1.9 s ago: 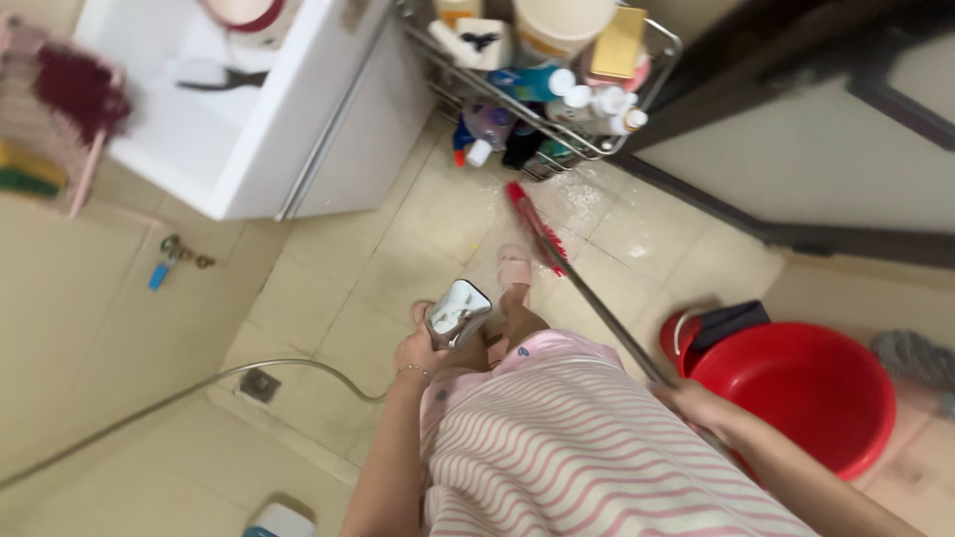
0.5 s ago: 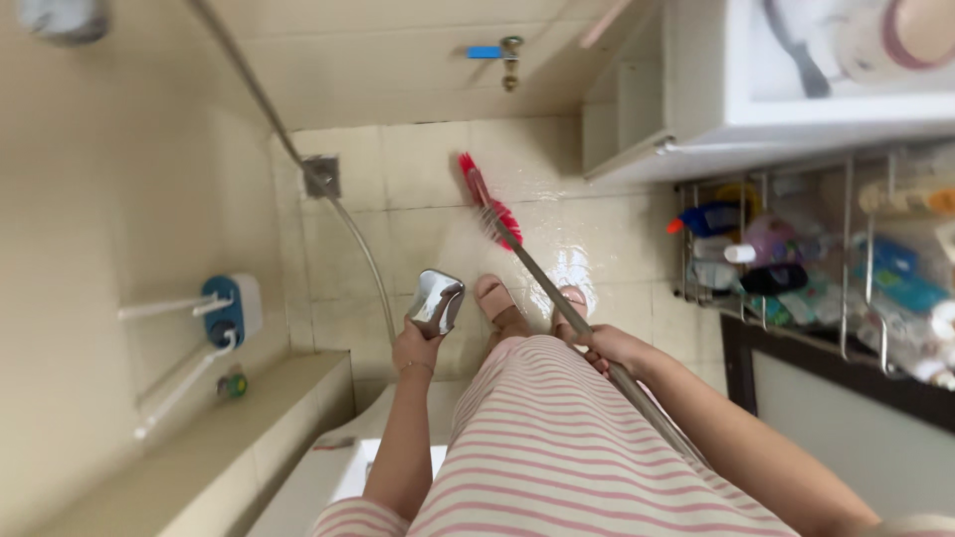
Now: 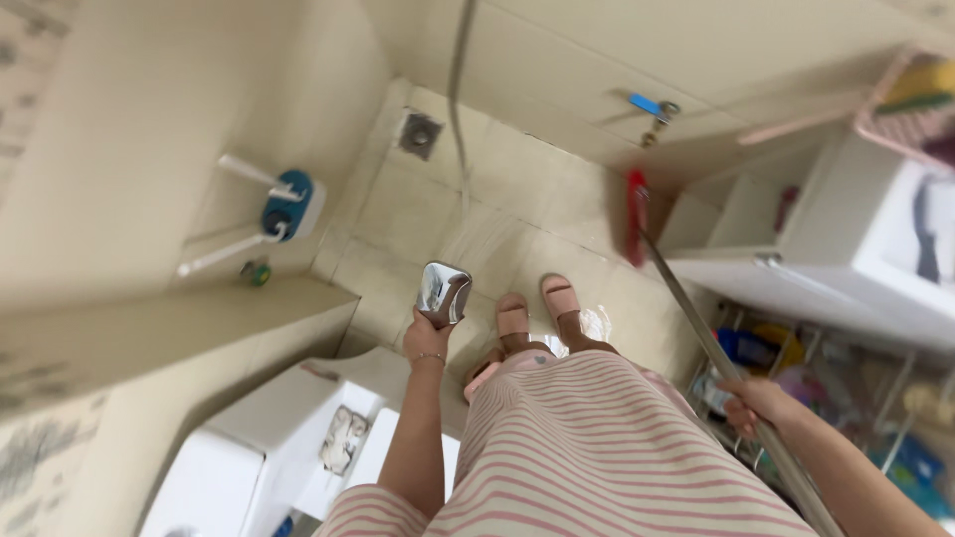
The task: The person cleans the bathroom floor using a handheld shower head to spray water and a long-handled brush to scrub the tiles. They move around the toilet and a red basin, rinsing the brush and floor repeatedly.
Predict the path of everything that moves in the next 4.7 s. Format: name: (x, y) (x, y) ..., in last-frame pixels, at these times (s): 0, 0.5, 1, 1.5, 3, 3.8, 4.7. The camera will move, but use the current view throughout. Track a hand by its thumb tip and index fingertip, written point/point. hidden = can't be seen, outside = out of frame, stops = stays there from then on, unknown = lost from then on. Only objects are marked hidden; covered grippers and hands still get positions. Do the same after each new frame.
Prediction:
chrome handheld shower head: (443, 295) (392, 362) (392, 357) (406, 346) (482, 466) outside outside
long-handled red scrub brush: (637, 218) (527, 213) (505, 187) (564, 136) (421, 307) (364, 324) (373, 385)
left hand: (458, 322)/(415, 307) (432, 346)/(418, 371) (428, 336)/(423, 361) (431, 323)/(436, 331) (462, 440)/(488, 416) outside outside
right hand: (712, 378)/(738, 397) (650, 301)/(659, 307) (683, 271)/(688, 274) (674, 302)/(682, 307) (506, 180)/(514, 158) (350, 172)/(349, 158) (360, 271)/(361, 261)

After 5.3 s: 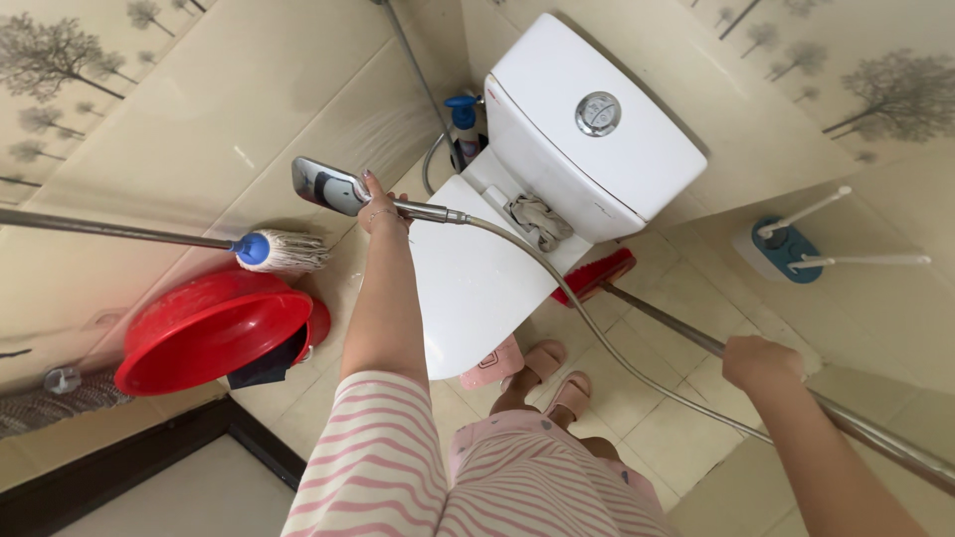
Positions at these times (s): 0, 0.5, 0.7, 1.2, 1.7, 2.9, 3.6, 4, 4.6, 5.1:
chrome handheld shower head: (336, 189) (324, 194) (320, 192) (322, 193) (327, 195) (317, 213) (318, 243) (338, 207) (360, 191) (369, 180)
long-handled red scrub brush: (595, 277) (599, 279) (604, 277) (616, 285) (619, 296) (622, 297) (606, 297) stops
left hand: (364, 170)/(386, 194) (352, 173)/(376, 196) (350, 171)/(371, 196) (350, 171)/(368, 200) (355, 174)/(373, 200) (341, 190)/(366, 214) (340, 220)/(364, 240) (363, 190)/(385, 213) (387, 177)/(405, 199) (398, 169)/(411, 194)
right hand: (742, 362)/(739, 359) (744, 377)/(740, 375) (738, 374)/(735, 375) (753, 410)/(749, 404) (752, 420)/(746, 417) (750, 425)/(743, 422) (753, 430)/(749, 425) (752, 433)/(750, 429) (747, 438)/(746, 433) (746, 439)/(743, 434)

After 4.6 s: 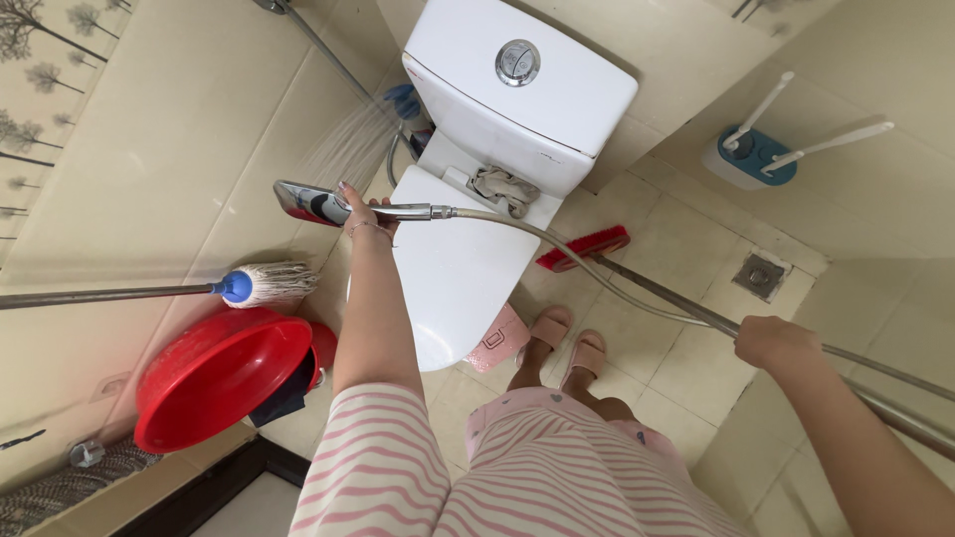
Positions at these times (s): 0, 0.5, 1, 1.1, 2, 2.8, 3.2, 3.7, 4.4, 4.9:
chrome handheld shower head: (319, 204) (325, 191) (337, 191) (339, 191) (328, 201) (333, 192) (366, 230) (469, 278) (487, 313) (481, 328)
long-handled red scrub brush: (585, 249) (584, 248) (585, 248) (585, 248) (544, 240) (654, 293) (650, 281) (636, 279) (598, 250) (577, 235)
left hand: (341, 183)/(367, 202) (349, 173)/(372, 195) (361, 172)/(384, 196) (361, 174)/(385, 197) (352, 183)/(374, 207) (357, 175)/(383, 201) (388, 213)/(409, 236) (497, 272)/(508, 293) (514, 307)/(521, 325) (509, 323)/(514, 338)
right hand: (751, 348)/(751, 344) (751, 350)/(749, 346) (752, 352)/(750, 350) (752, 353)/(750, 351) (757, 308)/(728, 292) (871, 409)/(853, 386) (875, 460)/(875, 432) (845, 487)/(848, 460) (814, 439)/(809, 412) (773, 350)/(754, 342)

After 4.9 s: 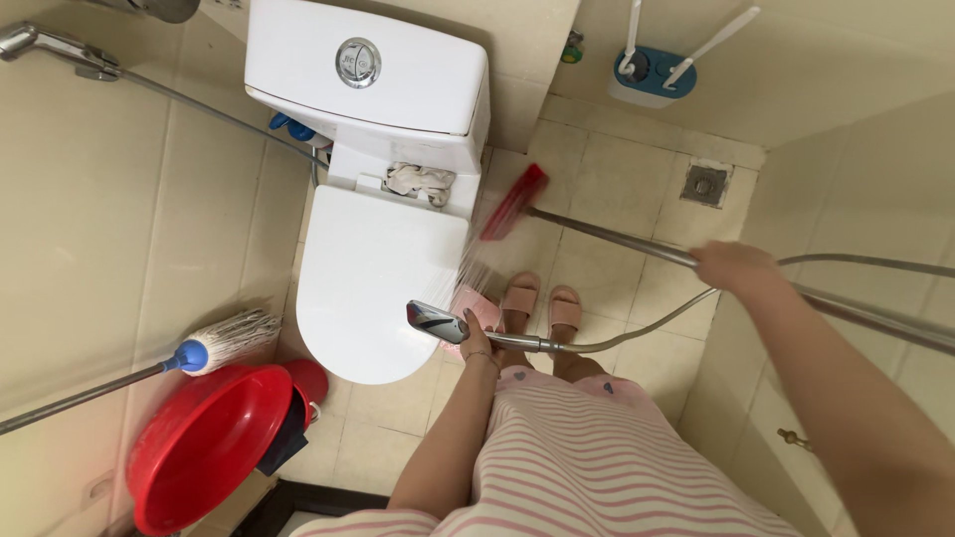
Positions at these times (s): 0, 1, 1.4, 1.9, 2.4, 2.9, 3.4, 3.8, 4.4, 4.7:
chrome handheld shower head: (442, 324) (455, 321) (456, 330) (455, 346) (460, 344) (460, 332) (529, 304) (531, 326) (640, 282) (652, 269)
long-handled red scrub brush: (515, 203) (548, 233) (518, 186) (520, 170) stops
left hand: (465, 311)/(477, 322) (497, 310)/(501, 325) (492, 321)/(498, 329) (486, 328)/(501, 339) (487, 325)/(503, 336) (488, 316)/(505, 331) (570, 309)/(571, 320) (606, 331)/(584, 325) (596, 324)/(579, 312) (549, 325)/(534, 323)
right hand: (706, 266)/(690, 263) (825, 293)/(837, 293) (663, 143)/(661, 140) (583, 33)/(576, 19) (642, 79)/(651, 61) (655, 57)/(666, 48) (525, 252)/(515, 277) (557, 345)/(567, 342) (660, 284)/(664, 316) (672, 270)/(672, 304)

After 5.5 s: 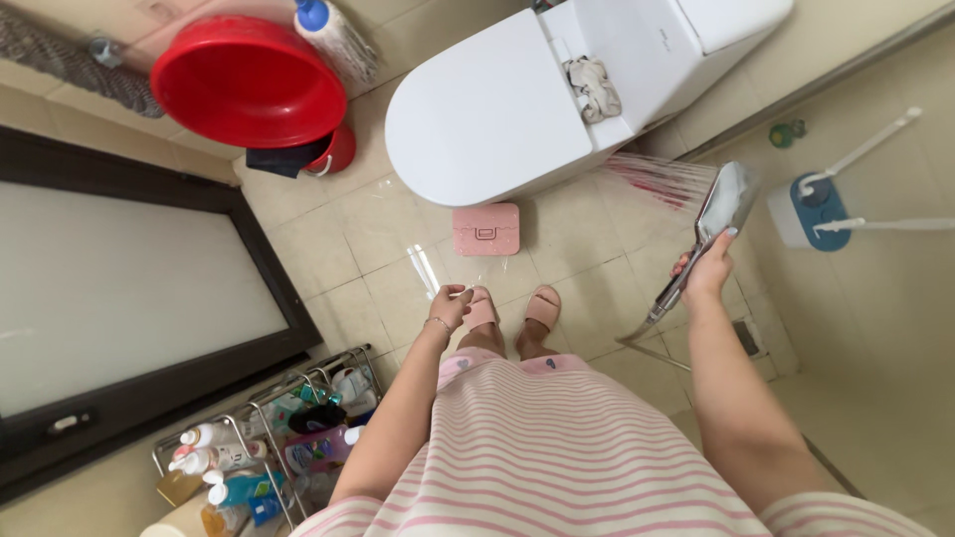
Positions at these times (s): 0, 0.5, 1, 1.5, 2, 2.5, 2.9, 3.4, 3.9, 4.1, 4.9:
chrome handheld shower head: (724, 209) (717, 197) (669, 169) (627, 171) (563, 220) (528, 283) (531, 292) (532, 282) (497, 227) (458, 197) (285, 154)
left hand: (471, 293)/(462, 290) (444, 298)/(438, 296) (443, 290)/(436, 289) (438, 293)/(432, 292) (441, 291)/(436, 289) (441, 288)/(434, 286) (443, 286)/(435, 282) (444, 289)/(439, 290) (450, 223)/(476, 216) (413, 213)/(434, 198) (191, 293)/(189, 290)
right hand: (738, 232)/(698, 252) (734, 218)/(697, 241) (689, 189)/(663, 216) (647, 186)/(634, 216) (578, 240)/(580, 256) (536, 299)/(556, 306) (540, 308)/(557, 319) (553, 293)/(552, 313) (519, 236)/(519, 261) (481, 205)/(482, 231) (303, 166)/(312, 187)

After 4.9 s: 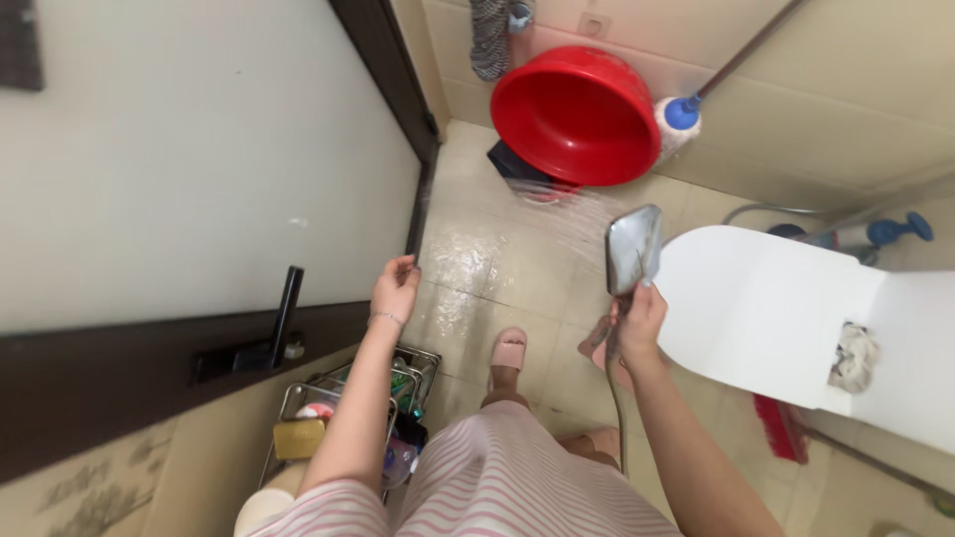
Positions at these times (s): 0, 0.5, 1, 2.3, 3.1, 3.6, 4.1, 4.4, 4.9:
chrome handheld shower head: (633, 255) (578, 210) (568, 259) (698, 226) (703, 183) (741, 179) (749, 177) (748, 178) (742, 185)
left hand: (418, 271)/(413, 261) (443, 280)/(439, 272) (501, 243)/(500, 235) (649, 183)/(646, 178) (642, 135)/(646, 132) (640, 128)/(642, 125) (642, 132)/(645, 129) (640, 136)/(642, 134) (652, 142)/(658, 137)
right hand: (646, 282)/(627, 296) (598, 236)/(584, 252) (579, 288)/(594, 290) (710, 247)/(727, 248) (706, 203)/(726, 214) (745, 200)/(766, 209) (754, 199)/(776, 208) (752, 200)/(775, 210) (745, 209)/(765, 216)

